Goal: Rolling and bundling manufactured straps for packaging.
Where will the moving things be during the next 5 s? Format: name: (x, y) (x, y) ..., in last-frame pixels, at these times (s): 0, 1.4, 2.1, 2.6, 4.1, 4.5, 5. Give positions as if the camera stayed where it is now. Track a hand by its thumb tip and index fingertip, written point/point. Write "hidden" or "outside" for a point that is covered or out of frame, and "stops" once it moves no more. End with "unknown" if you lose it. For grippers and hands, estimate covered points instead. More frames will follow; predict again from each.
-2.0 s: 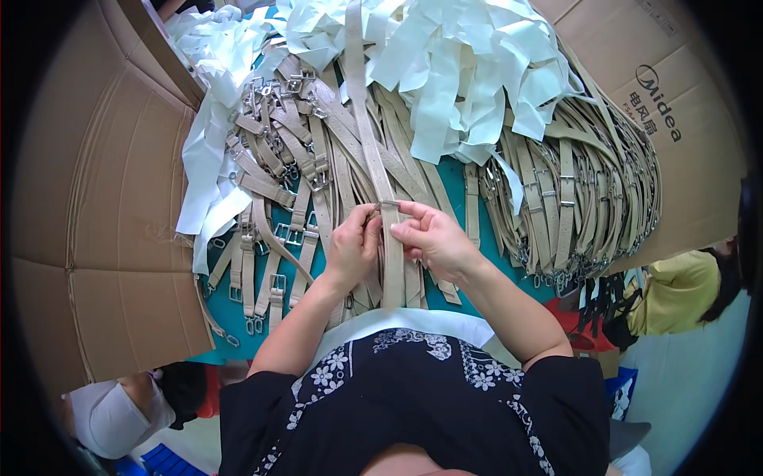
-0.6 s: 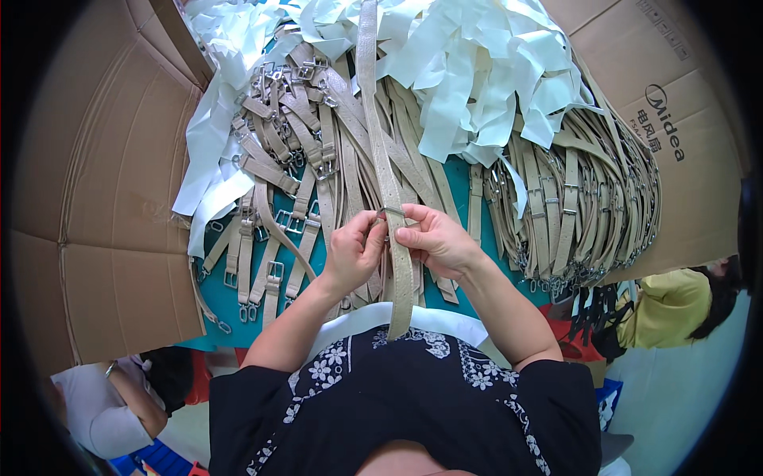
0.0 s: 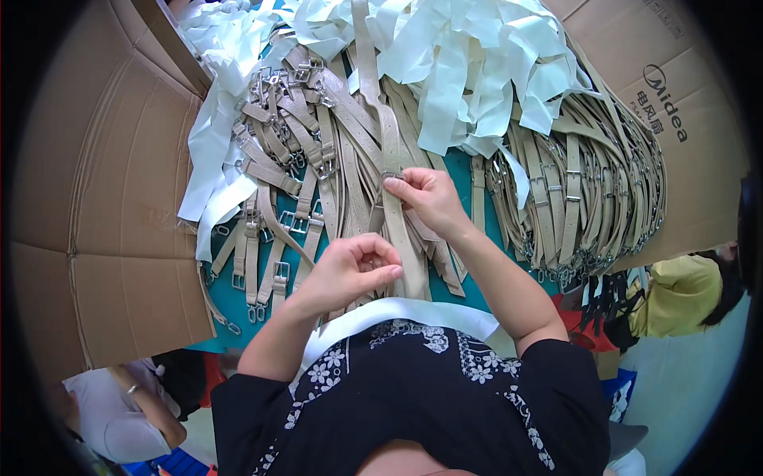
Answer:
beige strap with metal buckle: (391, 155) (369, 166) (385, 173) (450, 105) hidden hidden hidden
beige strap with metal buckle: hidden hidden hidden hidden (367, 138) (380, 139) (395, 141)
left hand: (398, 271)/(396, 260) (360, 217)/(357, 207) (403, 303)/(386, 315) (342, 41)/(351, 43) (324, 106)/(310, 118) (316, 220)/(313, 212) (332, 158)/(332, 164)
right hand: (388, 185)/(389, 193) (373, 201)/(376, 220) (399, 185)/(393, 200) (538, 199)/(537, 153) (420, 199)/(420, 202) (459, 245)/(476, 238) (508, 255)/(504, 256)

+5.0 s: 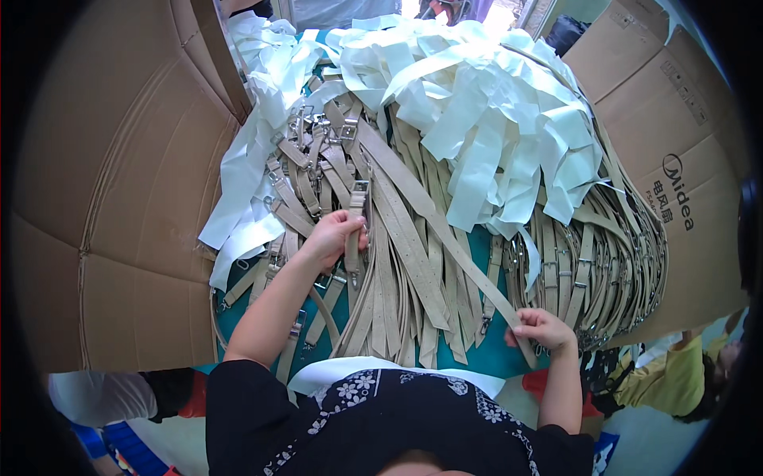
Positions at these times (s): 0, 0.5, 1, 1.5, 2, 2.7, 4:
beige strap with metal buckle: (427, 212) (465, 223) (475, 292) (445, 146) (401, 181) (421, 220) (411, 230)
left hand: (362, 217)/(361, 221) (403, 169)/(386, 174) (409, 181)/(401, 177) (380, 12)/(371, 36) (298, 137)/(306, 140) (386, 318)/(389, 305) (388, 305)/(391, 294)
right hand: (514, 331)/(509, 331) (584, 343)/(584, 324) (593, 363)/(607, 339) (523, 298)/(515, 294) (420, 291)/(408, 292) (414, 237)/(409, 248) (403, 310)/(396, 287)

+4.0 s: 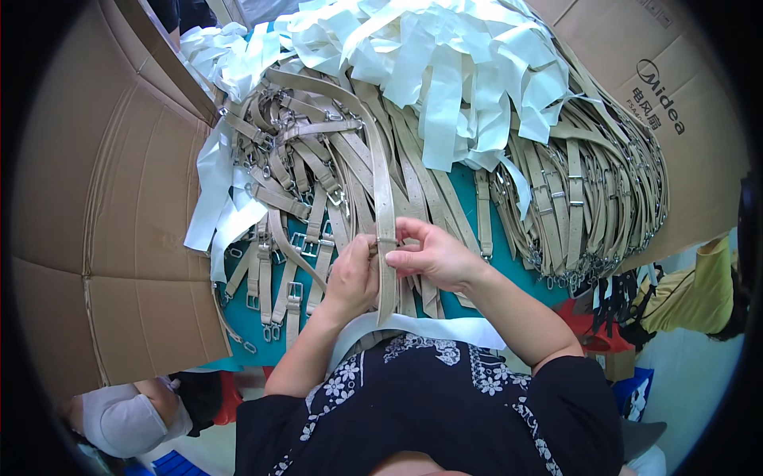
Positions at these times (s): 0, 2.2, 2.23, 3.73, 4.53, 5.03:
beige strap with metal buckle: (380, 173) (391, 200) (391, 200) (385, 176) (417, 173) (451, 145)
left hand: (376, 255)/(375, 242) (403, 242)/(388, 246) (403, 242)/(388, 247) (375, 240)/(367, 231) (415, 303)/(407, 309) (336, 88)/(342, 84)
right hand: (387, 254)/(378, 233) (415, 224)/(402, 231) (415, 224)/(402, 231) (384, 206)/(387, 223) (418, 195)/(414, 206) (592, 264)/(599, 225)

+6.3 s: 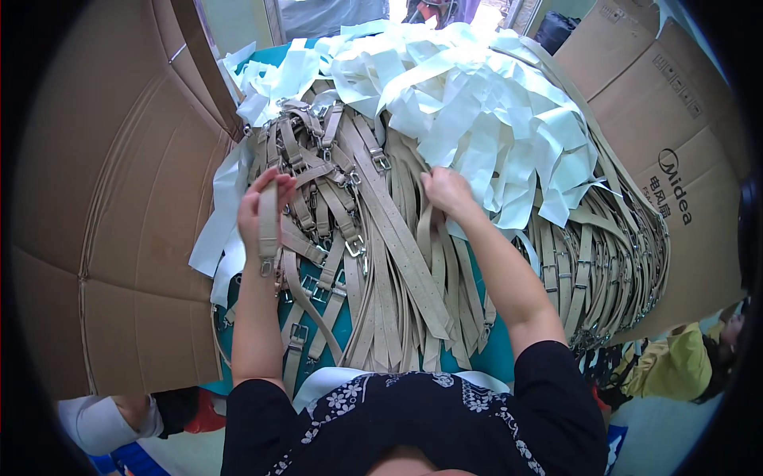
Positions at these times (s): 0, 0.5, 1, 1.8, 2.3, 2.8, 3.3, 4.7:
beige strap with metal buckle: (387, 212) (387, 212) (405, 238) (451, 211) (442, 248) (424, 265) (431, 272) (418, 268)
left hand: (259, 187)/(271, 171) (332, 228)/(330, 208) (354, 197)/(371, 211) (390, 328)/(402, 310) (407, 308)/(409, 295) (423, 311)/(422, 302) (422, 318)/(423, 306) (420, 326)/(409, 327)
right hand: (416, 178)/(430, 184) (422, 189)/(435, 189) (464, 327)/(454, 330) (471, 210)/(456, 215) (427, 296)/(413, 279) (431, 326)/(427, 285) (437, 319)/(418, 294) (446, 320)/(410, 300)

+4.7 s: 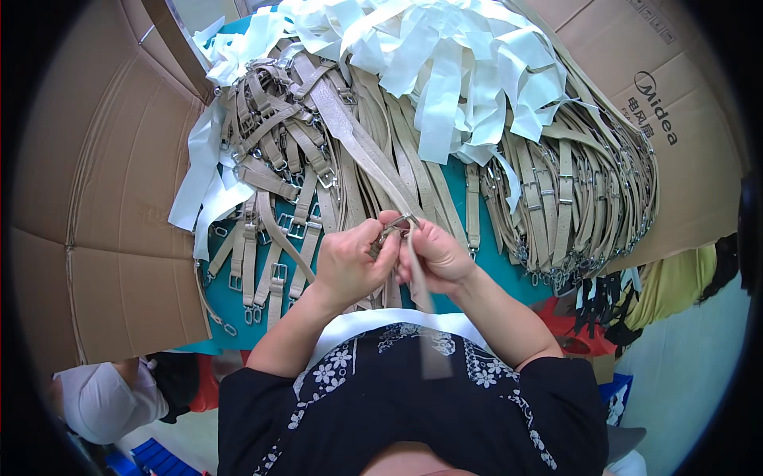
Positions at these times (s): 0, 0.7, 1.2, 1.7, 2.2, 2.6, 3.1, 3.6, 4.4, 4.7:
beige strap with metal buckle: (384, 176) (415, 165) (382, 171) (388, 176) (407, 170) (411, 164) (391, 172) (586, 66) (597, 117) (597, 117)
beige strap with metal buckle: hidden hidden hidden hidden hidden hidden hidden hidden (352, 139) (381, 134)
left hand: (393, 238)/(382, 240) (381, 283)/(377, 270) (375, 222)/(363, 222) (379, 253)/(364, 248) (382, 246)/(364, 249) (397, 269)/(381, 278) (341, 88)/(357, 88) outside (332, 70)/(331, 70) (325, 105)/(329, 97)
right hand: (419, 227)/(381, 213) (400, 197)/(381, 209) (377, 215)/(368, 237) (379, 211)/(383, 228) (394, 192)/(393, 211) (400, 181)/(393, 194) (495, 262)/(505, 252) (641, 120)/(647, 109) (381, 204)/(397, 201) (440, 206)/(442, 218)

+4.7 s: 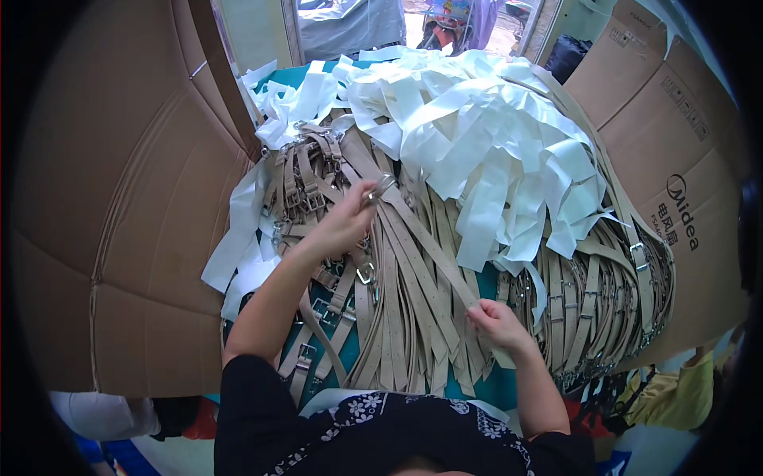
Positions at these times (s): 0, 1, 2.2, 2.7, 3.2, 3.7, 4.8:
beige strap with metal buckle: (423, 238) (444, 234) (433, 213) (452, 250) (457, 244) (453, 236) (412, 284)
left hand: (373, 203)/(377, 193) (364, 159)/(360, 166) (317, 102)/(342, 122) (422, 354)/(414, 315) (426, 350)/(427, 315) (408, 334)/(422, 318) (415, 315)/(418, 303)
right hand: (469, 310)/(468, 321) (566, 320)/(570, 299) (457, 330)/(449, 337) (437, 302)/(431, 302) (448, 304)/(440, 307) (458, 288)/(451, 290) (433, 389)/(435, 336)

